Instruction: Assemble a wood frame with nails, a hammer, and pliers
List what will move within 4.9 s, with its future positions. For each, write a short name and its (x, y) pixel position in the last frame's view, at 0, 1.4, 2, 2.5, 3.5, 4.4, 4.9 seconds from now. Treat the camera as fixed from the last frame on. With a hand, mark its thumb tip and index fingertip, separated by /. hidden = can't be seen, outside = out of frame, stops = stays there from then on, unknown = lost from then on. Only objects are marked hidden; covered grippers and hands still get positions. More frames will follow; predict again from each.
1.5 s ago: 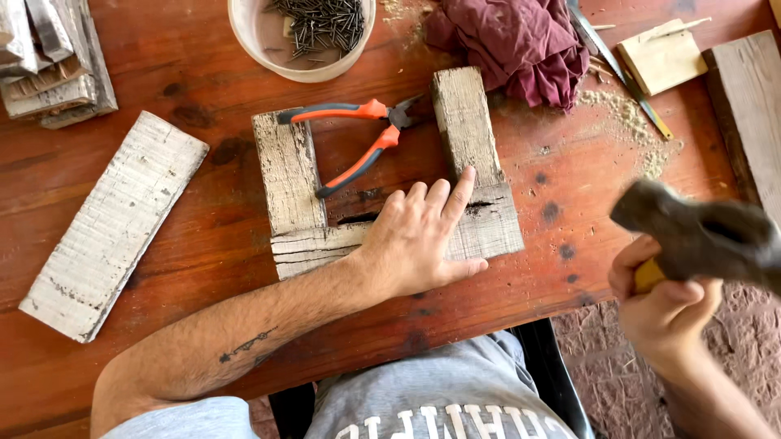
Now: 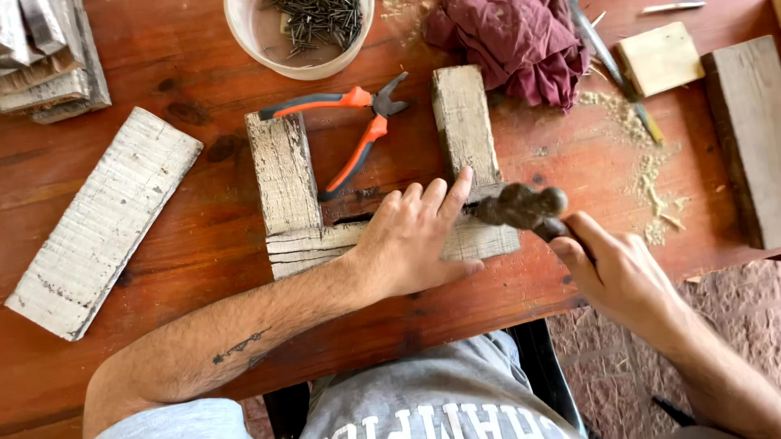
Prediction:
ball-peen hammer with yellow handle: (545, 224) (638, 180) (631, 183) stops
left hand: (485, 271)/(468, 172) (316, 306)/(293, 223) (314, 315)/(293, 229) (321, 324)/(294, 225) (332, 306)/(277, 254) (321, 312)/(282, 263) (320, 202)/(297, 170)
right hand: (570, 245)/(556, 247) (637, 189)/(649, 166) (507, 270)/(486, 187) (504, 271)/(482, 190) (506, 268)/(481, 186) (505, 269)/(482, 190) (490, 241)/(483, 194)

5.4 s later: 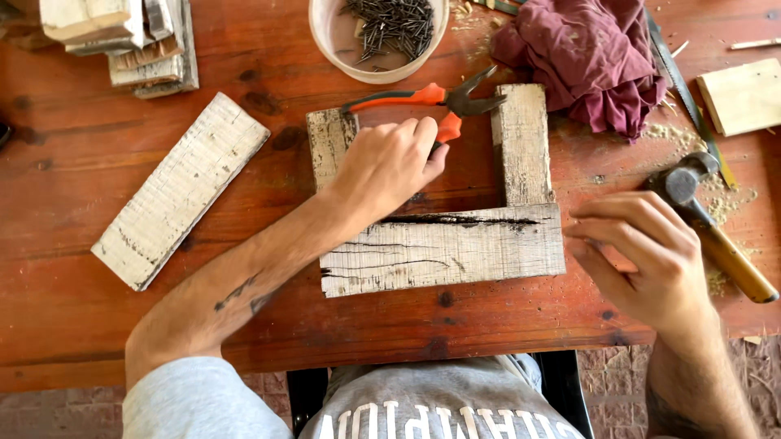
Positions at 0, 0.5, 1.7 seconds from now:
orange and grey pliers: (433, 110) (610, 173) (602, 185)
left hand: (442, 147)/(417, 153) (598, 227)/(563, 196) (391, 31)/(393, 22)
right hand: (568, 237)/(565, 227) (625, 239)/(539, 160) (584, 202)/(616, 174)

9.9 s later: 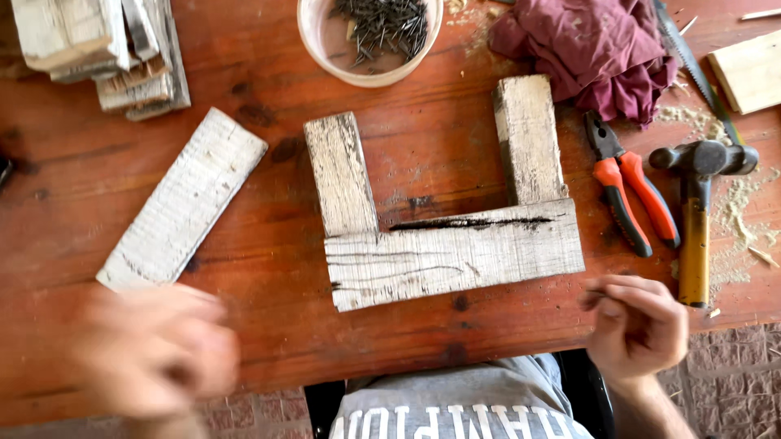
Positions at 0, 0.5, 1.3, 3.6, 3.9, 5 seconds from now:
ball-peen hammer with yellow handle: (697, 212) (697, 212) (697, 212) hidden (455, 259) (421, 271)
small metal nail: (589, 290) (434, 342) (330, 285) (346, 276) (344, 272) (340, 273)
left hand: (194, 340)/(195, 277) (436, 358)/(435, 347) (331, 280)/(330, 282) (347, 273)/(333, 285) stops
right hand: (625, 293)/(632, 291) (446, 363)/(443, 352) (577, 293)/(568, 289) unknown

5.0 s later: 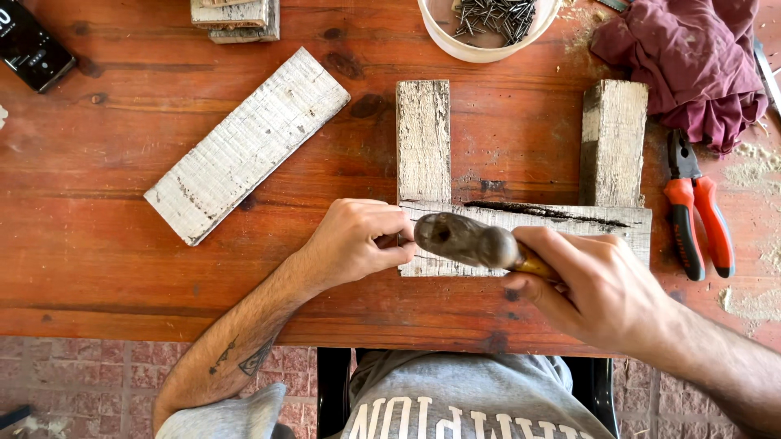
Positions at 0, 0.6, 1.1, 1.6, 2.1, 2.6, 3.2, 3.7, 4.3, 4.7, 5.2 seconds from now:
ball-peen hammer with yellow handle: (503, 251) (507, 249) (490, 255) (483, 255) (507, 256) (503, 249) (495, 275) (476, 264) (515, 254) (515, 254) (480, 266)
left hand: (412, 241)/(401, 245) (418, 240)/(409, 244) (414, 240)/(405, 243) (413, 243)/(407, 243) (415, 243)/(406, 245) (421, 241)/(410, 241) (415, 244)/(403, 246) (416, 245)/(405, 246) (411, 242)/(412, 210) (416, 273)/(422, 204) (416, 270)/(426, 208)
right hand: (507, 281)/(511, 249) (516, 282)/(521, 247) (498, 283)/(504, 250) (492, 289)/(502, 262) (507, 290)/(516, 264) (510, 284)/(516, 252) (507, 286)/(507, 261) (490, 288)/(504, 263) (518, 295)/(531, 257) (521, 293)/(531, 252) (508, 283)/(501, 259)

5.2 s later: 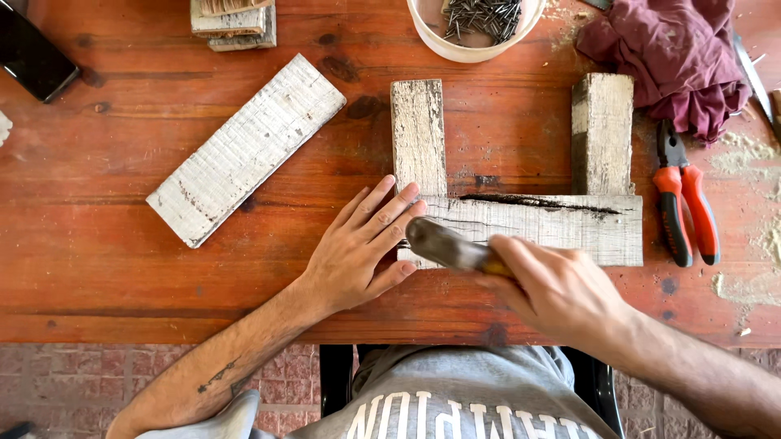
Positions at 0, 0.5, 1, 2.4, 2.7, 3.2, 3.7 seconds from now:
ball-peen hammer with yellow handle: (478, 256) (471, 249) (501, 240) (468, 247) (465, 252) (469, 244) (545, 230)
right hand: (507, 274)/(499, 251) (483, 286)/(497, 258) (507, 269)/(516, 241) (479, 286)/(504, 264) (492, 272)/(510, 260) (485, 278)/(503, 259) (550, 273)/(549, 252)

